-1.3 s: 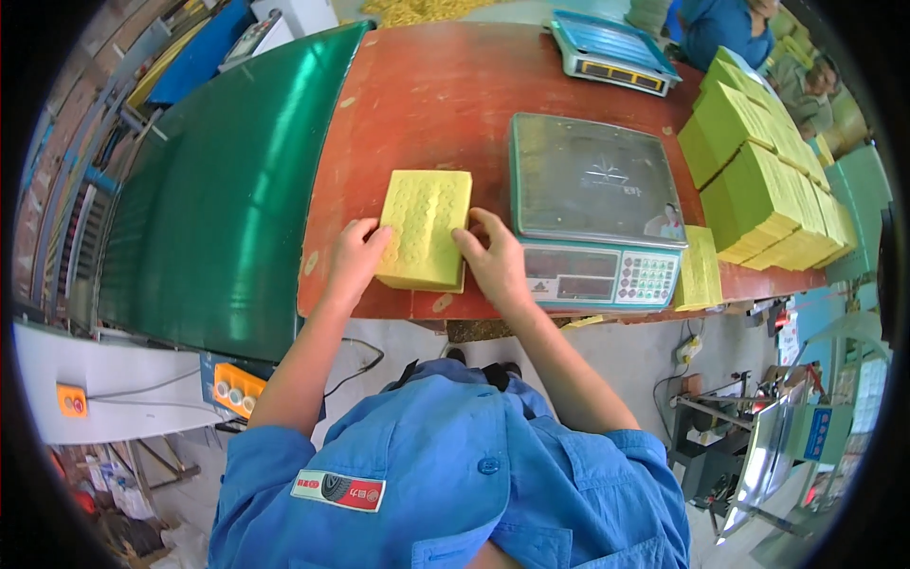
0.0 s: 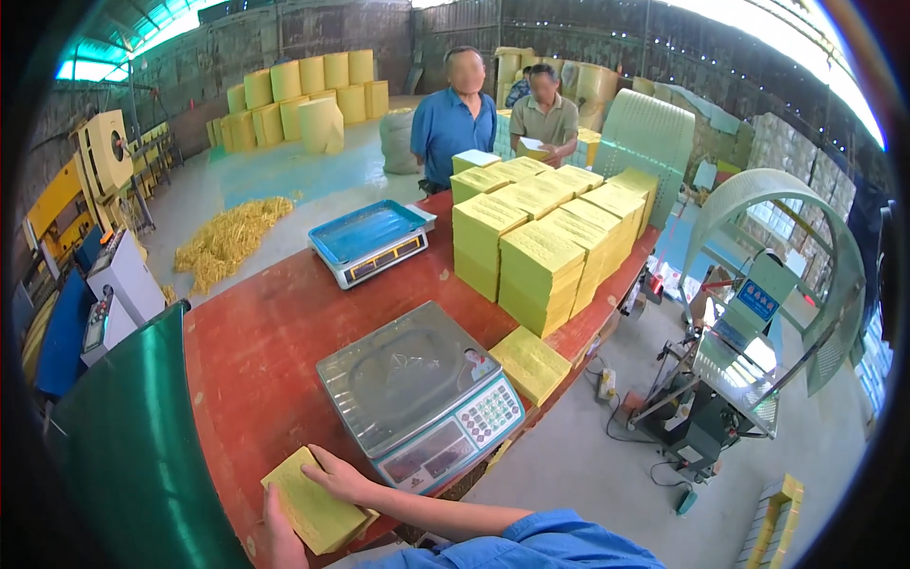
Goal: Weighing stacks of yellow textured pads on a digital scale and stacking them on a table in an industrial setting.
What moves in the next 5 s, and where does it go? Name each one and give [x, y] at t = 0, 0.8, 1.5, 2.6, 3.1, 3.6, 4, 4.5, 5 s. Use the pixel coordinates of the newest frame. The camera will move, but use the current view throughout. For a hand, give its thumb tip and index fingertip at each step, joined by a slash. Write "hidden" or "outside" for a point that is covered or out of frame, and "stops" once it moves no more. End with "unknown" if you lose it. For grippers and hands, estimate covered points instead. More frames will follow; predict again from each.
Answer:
thick stack of yellow textured pads: [317, 501] [318, 501] [342, 526] [317, 526] [311, 514] [312, 505] [299, 506] [308, 498] [309, 539]
left hand: [269, 486]/[283, 476] [283, 489]/[309, 488] [307, 524]/[316, 518] [302, 538]/[265, 524] [301, 499]/[261, 481] [305, 539]/[293, 520] [298, 540]/[272, 515] [308, 534]/[284, 511] [264, 545]/[248, 506]
right hand: [304, 465]/[309, 446] [302, 452]/[303, 438] [361, 504]/[357, 478] [343, 537]/[332, 524] [322, 522]/[319, 498] [335, 476]/[324, 476] [348, 490]/[332, 481] [345, 488]/[333, 482] [332, 514]/[306, 526]

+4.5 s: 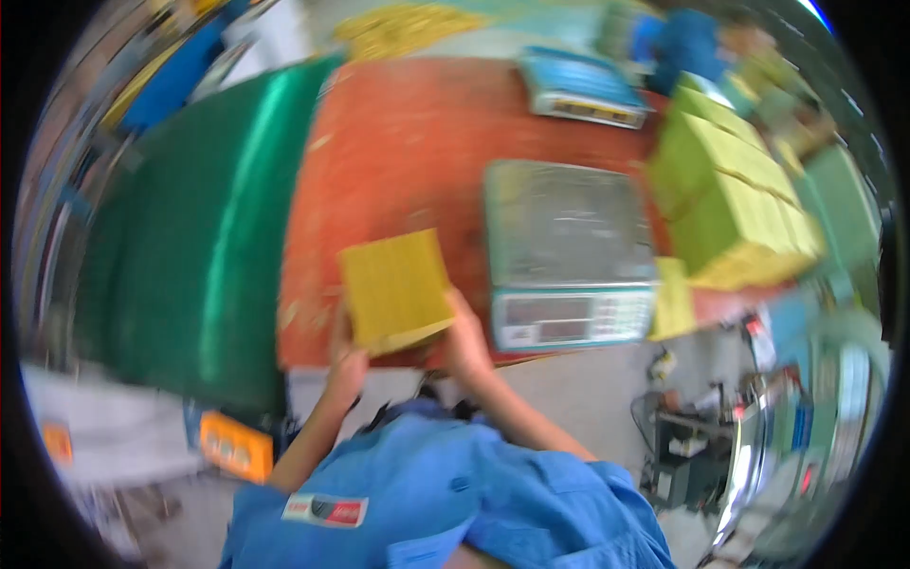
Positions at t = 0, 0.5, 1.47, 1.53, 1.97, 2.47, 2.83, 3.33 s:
thick stack of yellow textured pads: [397, 292] [372, 339] [367, 289] [375, 287] [408, 304] [408, 304] [408, 304] hidden
left hand: [364, 330]/[354, 294] [318, 327]/[325, 273] [326, 303]/[331, 283] [327, 282]/[344, 279] [313, 280]/[308, 262] [547, 337]/[543, 292] [631, 361]/[640, 345] [664, 403]/[667, 396]
right hand: [440, 300]/[427, 286] [406, 319]/[369, 320] [414, 283]/[419, 273] [414, 286]/[421, 273] [556, 364]/[544, 350] [667, 317]/[675, 304] [665, 324]/[672, 312] [525, 533]/[525, 535]

